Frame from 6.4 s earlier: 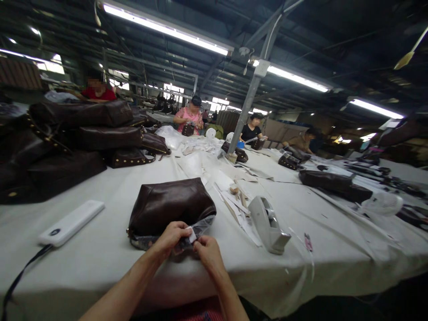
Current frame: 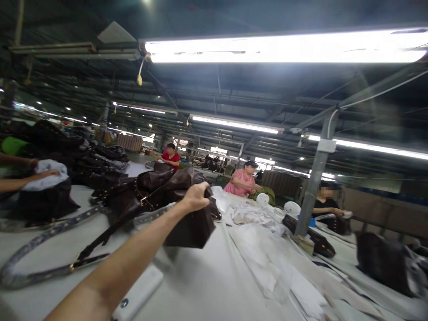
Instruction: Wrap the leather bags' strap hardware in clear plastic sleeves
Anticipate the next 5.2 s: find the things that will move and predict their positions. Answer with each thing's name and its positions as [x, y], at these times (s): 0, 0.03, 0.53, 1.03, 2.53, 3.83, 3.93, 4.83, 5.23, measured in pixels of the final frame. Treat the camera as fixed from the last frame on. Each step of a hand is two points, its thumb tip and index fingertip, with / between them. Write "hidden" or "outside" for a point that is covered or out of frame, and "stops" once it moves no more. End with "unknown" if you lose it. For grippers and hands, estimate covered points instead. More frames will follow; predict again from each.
dark brown leather bag: [189, 223] [198, 230] [241, 281] outside outside outside outside outside outside
left hand: [206, 200]/[211, 193] [214, 206]/[218, 199] outside outside unknown

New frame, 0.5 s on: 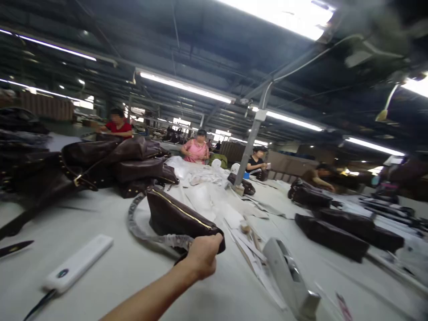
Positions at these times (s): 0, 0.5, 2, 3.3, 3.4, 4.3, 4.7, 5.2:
dark brown leather bag: [181, 223] [173, 257] [201, 243] [204, 251] [205, 251] [206, 257] [206, 254] [202, 241]
left hand: [210, 259]/[219, 249] outside outside outside outside outside outside/[225, 319] [241, 287]/[232, 295]

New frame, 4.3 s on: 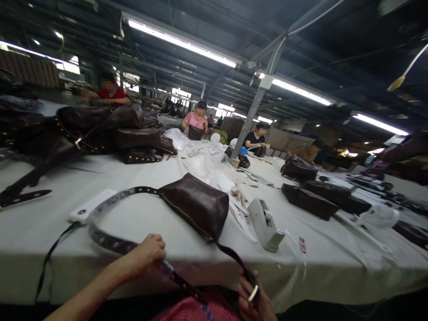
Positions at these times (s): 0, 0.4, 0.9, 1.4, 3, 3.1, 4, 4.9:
dark brown leather bag: [197, 205] [197, 203] [195, 194] [189, 185] hidden [190, 189] [188, 184] [187, 186]
small clear plastic sleeve: hidden hidden hidden hidden hidden hidden [245, 224] [205, 232]
left hand: [165, 267]/[165, 270] [208, 248]/[209, 242] [223, 225]/[216, 231] [211, 212]/[209, 218] unknown

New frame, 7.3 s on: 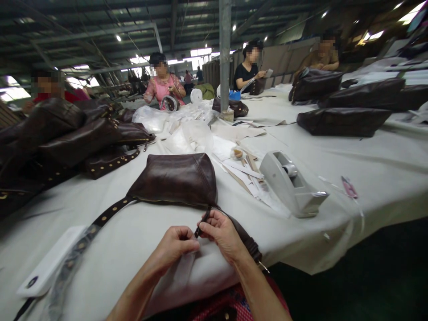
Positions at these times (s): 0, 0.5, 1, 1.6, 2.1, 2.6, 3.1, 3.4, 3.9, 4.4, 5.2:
dark brown leather bag: [175, 180] [175, 181] [175, 182] [172, 183] [170, 183] [169, 188] [167, 189] [169, 188] [172, 187] [171, 188] [169, 184]
small clear plastic sleeve: [187, 263] [188, 261] [187, 260] [191, 248] [194, 245] [198, 244] [201, 242] [202, 240] [203, 243] [202, 240] hidden
left hand: [198, 245]/[192, 246] [200, 242]/[191, 247] [201, 236]/[196, 243] [203, 227]/[201, 234] [205, 220]/[202, 228] [199, 225]/[194, 226] [206, 229]/[199, 231] [205, 227]/[200, 229] [207, 219]/[206, 223] [205, 223]/[204, 224] [201, 219]/[200, 223]
right hand: [199, 223]/[203, 220] [198, 226]/[203, 223] [196, 229]/[201, 226] [201, 217]/[205, 224] [202, 208]/[202, 213] [202, 214]/[201, 222] [207, 222]/[206, 228] [219, 219]/[211, 215] [216, 223]/[209, 222] [218, 225]/[203, 218] [198, 216]/[197, 218]

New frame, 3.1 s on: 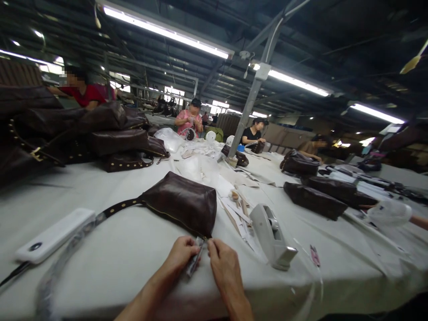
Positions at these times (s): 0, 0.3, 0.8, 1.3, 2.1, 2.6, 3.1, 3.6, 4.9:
small clear plastic sleeve: [195, 259] [195, 258] [194, 262] [194, 258] hidden hidden hidden hidden [192, 247]
left hand: [202, 247]/[195, 248] [200, 247]/[196, 247] [202, 241]/[201, 243] [200, 243]/[200, 243] [198, 239]/[197, 242] [198, 241]/[194, 237] [198, 245]/[203, 245] [200, 238]/[195, 243] [203, 239]/[198, 247]
right hand: [208, 240]/[205, 246] [215, 243]/[209, 237] [213, 245]/[207, 243] [214, 247]/[203, 237] [198, 235]/[196, 236] [200, 238]/[195, 236] [206, 237]/[199, 240] [206, 237]/[201, 242] [196, 240]/[200, 243]

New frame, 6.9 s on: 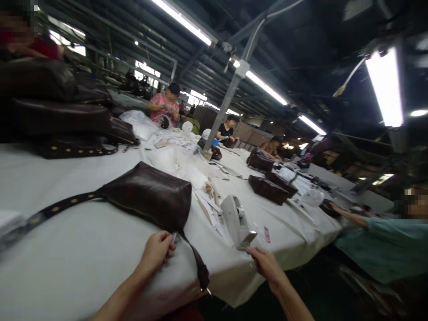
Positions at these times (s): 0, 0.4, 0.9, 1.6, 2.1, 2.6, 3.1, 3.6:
small clear plastic sleeve: [171, 242] [169, 246] [169, 246] [170, 249] [170, 249] [171, 251] [167, 249] [164, 249]
piece of clear tape: [249, 258] [171, 239] [169, 241] [170, 244] hidden hidden hidden hidden
left hand: [174, 236]/[172, 245] [167, 242]/[170, 250] [168, 245]/[170, 254] [166, 246]/[168, 254] [166, 245]/[168, 253] [166, 246]/[167, 253] [168, 243]/[165, 253] [167, 245]/[164, 251]
right hand: [236, 243]/[240, 253] [173, 236]/[173, 242] [173, 236]/[173, 242] [174, 237]/[178, 240] [173, 238]/[175, 246] [176, 243]/[169, 252] [176, 244]/[173, 251] [178, 242]/[172, 241]

